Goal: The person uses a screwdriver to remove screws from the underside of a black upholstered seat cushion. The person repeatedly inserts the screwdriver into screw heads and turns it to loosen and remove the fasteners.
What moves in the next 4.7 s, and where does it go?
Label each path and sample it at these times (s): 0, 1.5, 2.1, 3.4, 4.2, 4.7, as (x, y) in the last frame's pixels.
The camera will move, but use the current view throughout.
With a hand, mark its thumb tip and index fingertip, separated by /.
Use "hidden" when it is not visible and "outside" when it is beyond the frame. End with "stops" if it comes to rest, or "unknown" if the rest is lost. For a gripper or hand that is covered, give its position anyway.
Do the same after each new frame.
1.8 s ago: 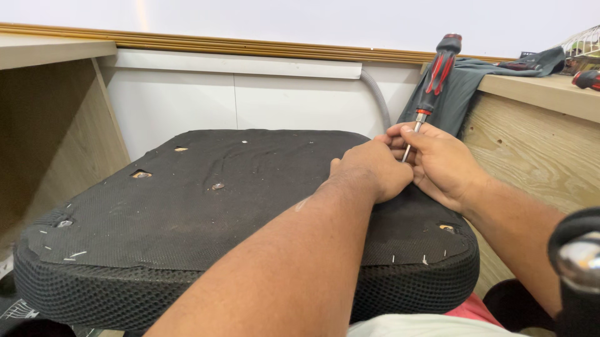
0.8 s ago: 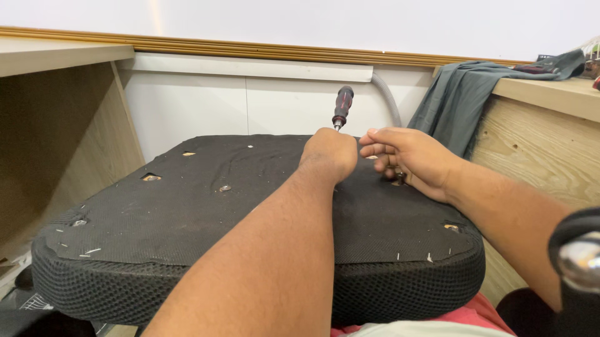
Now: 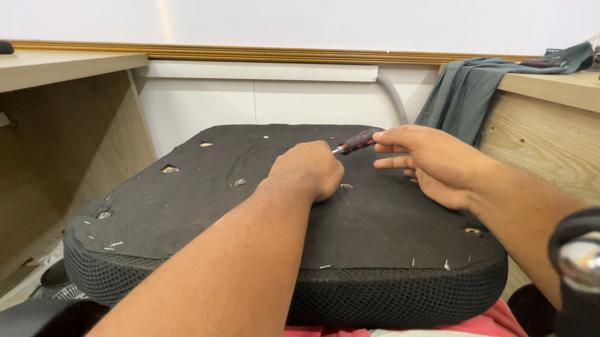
left hand: (324, 167)/(321, 172) (330, 166)/(325, 163) stops
right hand: (386, 133)/(380, 145) (406, 126)/(399, 135) (411, 127)/(402, 137) (389, 134)/(383, 149) (390, 149)/(387, 151) (399, 139)/(390, 140)

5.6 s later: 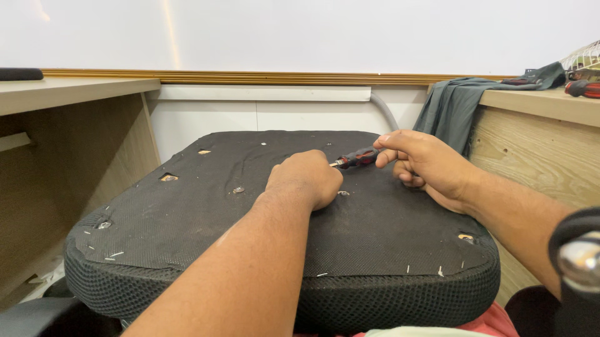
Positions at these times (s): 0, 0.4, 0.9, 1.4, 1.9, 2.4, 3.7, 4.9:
right hand: (383, 135)/(374, 148) (380, 152)/(382, 149) (387, 153)/(385, 150) (388, 148)/(384, 149) (382, 148)/(375, 157) (383, 132)/(373, 149) (387, 140)/(378, 149) (389, 128)/(385, 151)

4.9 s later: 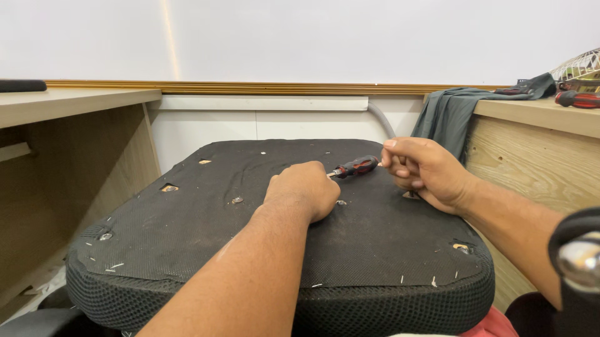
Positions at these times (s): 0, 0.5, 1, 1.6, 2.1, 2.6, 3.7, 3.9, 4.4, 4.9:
red and black screwdriver: (342, 171) (342, 170) (342, 169) (340, 171) (397, 154) (444, 142) (379, 129) (378, 130) (356, 126) (352, 129)
black screw: hidden hidden (410, 191) (389, 199) (389, 199) (394, 195) (341, 199) (343, 201) (344, 200) hidden
left hand: (321, 187)/(318, 185) (318, 187)/(318, 184) (319, 185)/(317, 183) (318, 185)/(316, 184) (383, 189)/(372, 168) (390, 201)/(380, 197) (336, 204)/(336, 198) (340, 202)/(338, 200) (340, 204)/(334, 199) (352, 202)/(332, 199)
right hand: (386, 142)/(382, 165) (387, 145)/(386, 166) (375, 165)/(367, 181) (419, 124)/(386, 140) (398, 134)/(383, 152) (449, 122)/(436, 131) (370, 123)/(369, 134) (368, 127)/(368, 137) (348, 160)/(332, 164) (344, 163)/(332, 171)

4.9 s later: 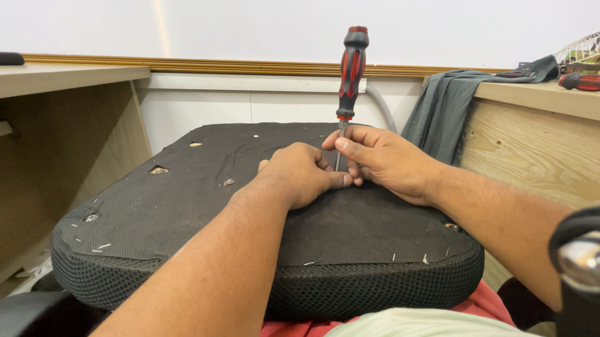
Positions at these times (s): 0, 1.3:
red and black screwdriver: (347, 105) (369, 111)

